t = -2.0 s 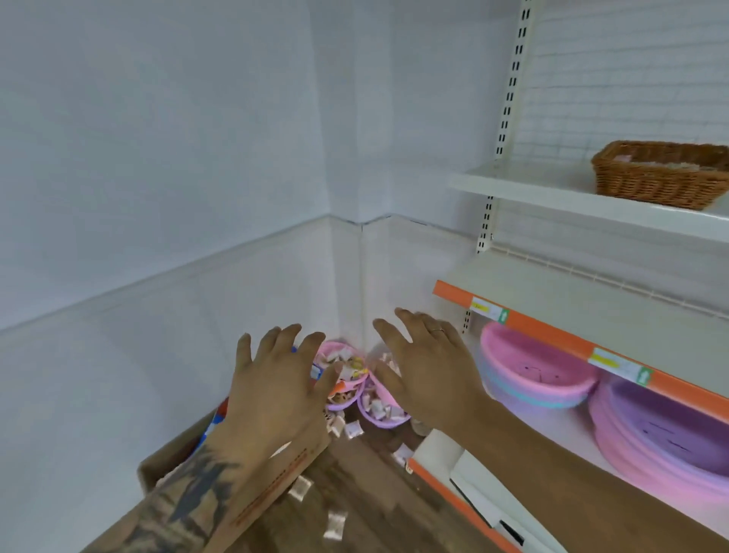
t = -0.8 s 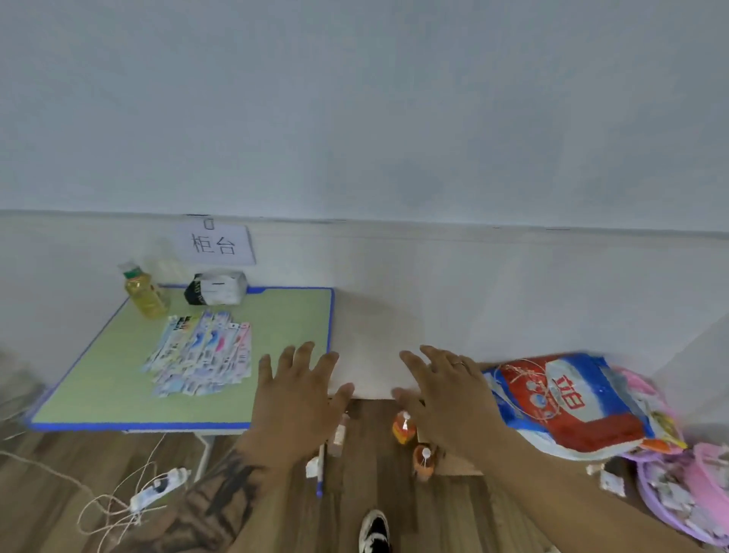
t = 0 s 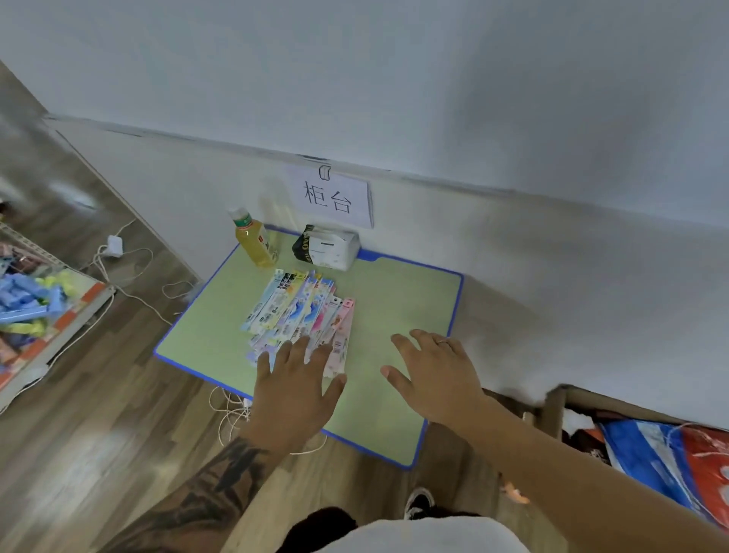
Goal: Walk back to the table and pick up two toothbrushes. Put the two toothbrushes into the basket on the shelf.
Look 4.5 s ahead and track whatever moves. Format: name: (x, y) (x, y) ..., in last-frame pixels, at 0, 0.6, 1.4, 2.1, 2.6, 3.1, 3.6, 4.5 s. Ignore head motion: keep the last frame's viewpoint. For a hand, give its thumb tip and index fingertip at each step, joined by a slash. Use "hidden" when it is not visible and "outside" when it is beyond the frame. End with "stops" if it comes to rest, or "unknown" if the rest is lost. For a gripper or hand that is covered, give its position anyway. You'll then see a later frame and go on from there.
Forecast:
pink toothbrush pack with footprint: (341, 336) (341, 336) (332, 324) (280, 340) (281, 340) (325, 425) outside hidden
pink toothbrush pack with red logo: hidden hidden hidden (343, 333) (353, 345) (379, 441) outside hidden
left hand: (344, 375)/(328, 347) (317, 348)/(312, 327) (307, 321)/(313, 316) (288, 330)/(294, 333) (287, 336)/(292, 333) (321, 429)/(331, 429) outside unknown
right hand: (385, 365)/(396, 334) (336, 341)/(354, 345) (324, 324)/(328, 330) (343, 335)/(350, 341) (353, 345)/(354, 350) (372, 437)/(375, 454) outside unknown

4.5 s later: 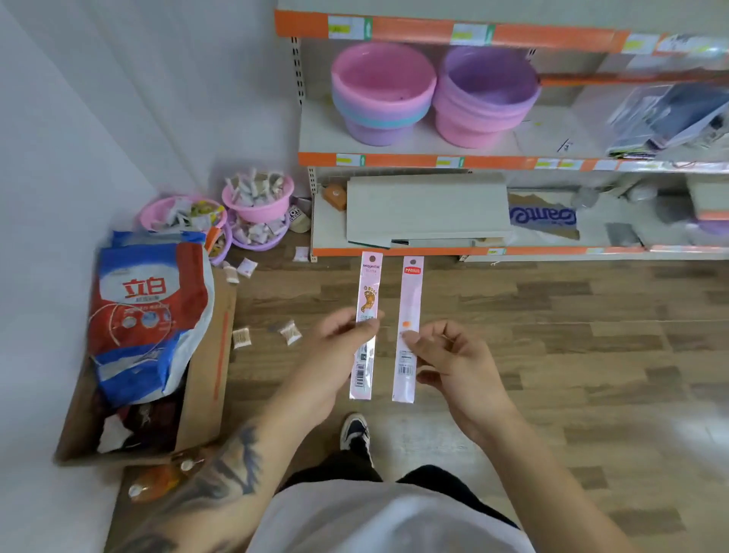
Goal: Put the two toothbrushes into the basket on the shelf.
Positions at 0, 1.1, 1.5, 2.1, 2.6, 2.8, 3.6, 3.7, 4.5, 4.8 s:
pink toothbrush pack with footprint: (366, 326) outside outside outside outside outside outside outside outside outside
pink toothbrush pack with red logo: (408, 330) outside outside outside outside stops
left hand: (377, 323)/(385, 312) outside outside outside outside outside outside outside outside outside
right hand: (405, 336)/(416, 345) outside outside outside outside outside outside outside outside outside

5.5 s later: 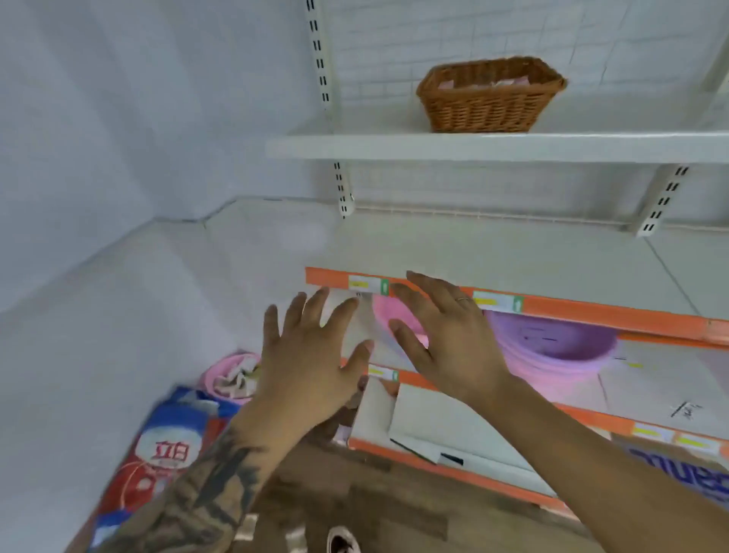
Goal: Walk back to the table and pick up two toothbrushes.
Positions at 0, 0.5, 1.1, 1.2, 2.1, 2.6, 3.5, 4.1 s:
left hand: (369, 341)/(353, 300) (134, 541)/(128, 472) outside unknown
right hand: (399, 321)/(399, 288) (181, 503)/(197, 443) outside outside unknown

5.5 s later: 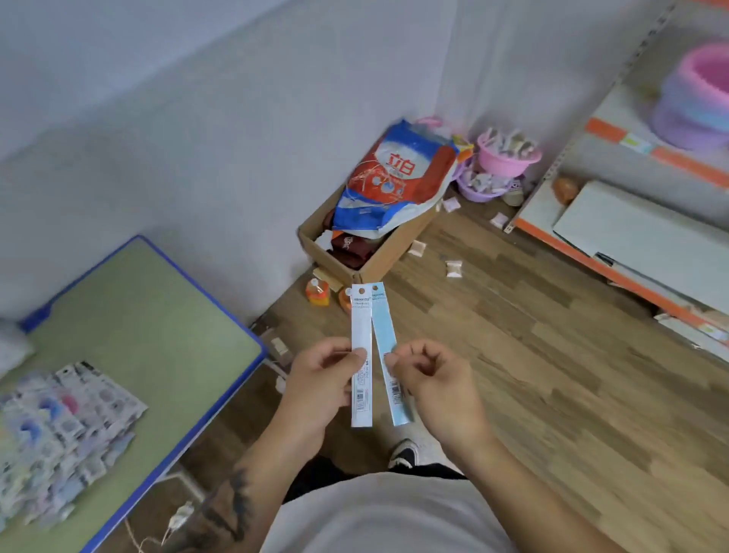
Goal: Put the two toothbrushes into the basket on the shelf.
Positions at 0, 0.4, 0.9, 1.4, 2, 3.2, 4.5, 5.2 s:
white toothbrush pack: (361, 356) (545, 336) (710, 234) outside outside outside outside outside
light blue toothbrush pack: (390, 353) (573, 349) outside outside outside outside hidden outside
left hand: (360, 354)/(365, 346) (552, 334)/(556, 332) (717, 230)/(725, 232) outside outside outside outside outside
right hand: (390, 356)/(391, 362) (584, 356)/(593, 350) outside outside outside outside outside outside

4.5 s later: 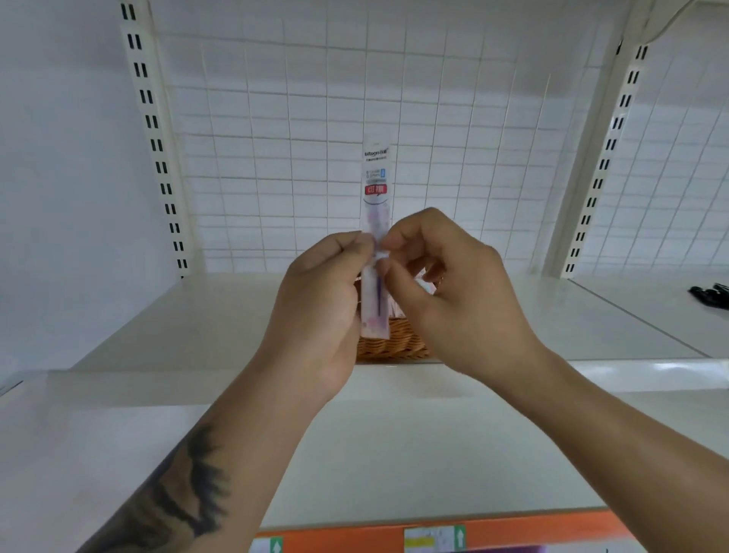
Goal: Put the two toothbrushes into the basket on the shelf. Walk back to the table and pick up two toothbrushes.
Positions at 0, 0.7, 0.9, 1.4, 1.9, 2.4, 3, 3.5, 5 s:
white toothbrush pack: (375, 239) (435, 295) (436, 295) (425, 295) hidden hidden hidden hidden hidden
left hand: (367, 243)/(389, 248) (380, 347)/(369, 310) (378, 353)/(368, 312) (370, 387)/(356, 318) outside unknown
right hand: (385, 264)/(387, 253) (444, 284)/(441, 287) (444, 286)/(436, 286) (457, 297)/(444, 300) outside unknown

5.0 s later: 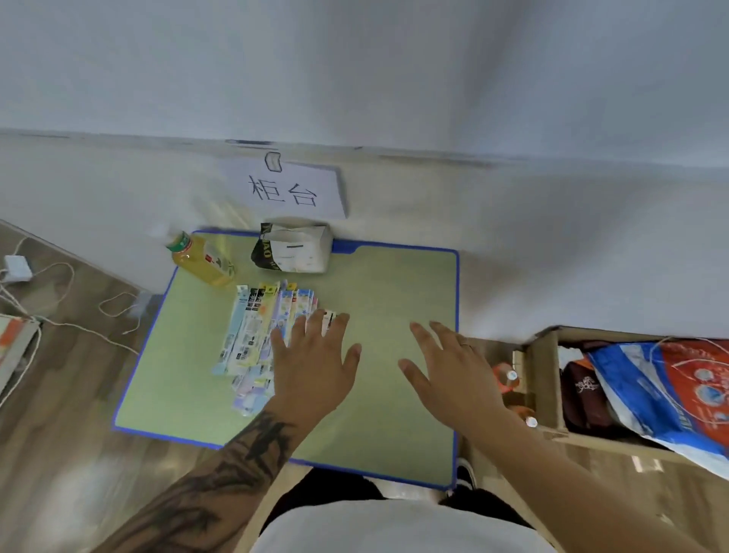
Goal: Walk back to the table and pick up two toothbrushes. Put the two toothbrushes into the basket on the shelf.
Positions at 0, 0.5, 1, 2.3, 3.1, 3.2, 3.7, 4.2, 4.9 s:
blue cartoon toothbrush pack: (281, 319) (281, 319) (281, 319) (288, 359) outside outside outside outside hidden
blue cartoon toothbrush pack: (304, 317) (304, 317) (314, 334) (348, 351) outside outside outside outside hidden
left hand: (358, 342)/(344, 312) (273, 338)/(274, 317) (278, 358)/(283, 335) (280, 353)/(287, 354) outside outside outside outside unknown
right hand: (404, 355)/(415, 318) (294, 345)/(306, 348) (308, 347)/(317, 348) (341, 346)/(345, 354) outside outside outside outside unknown

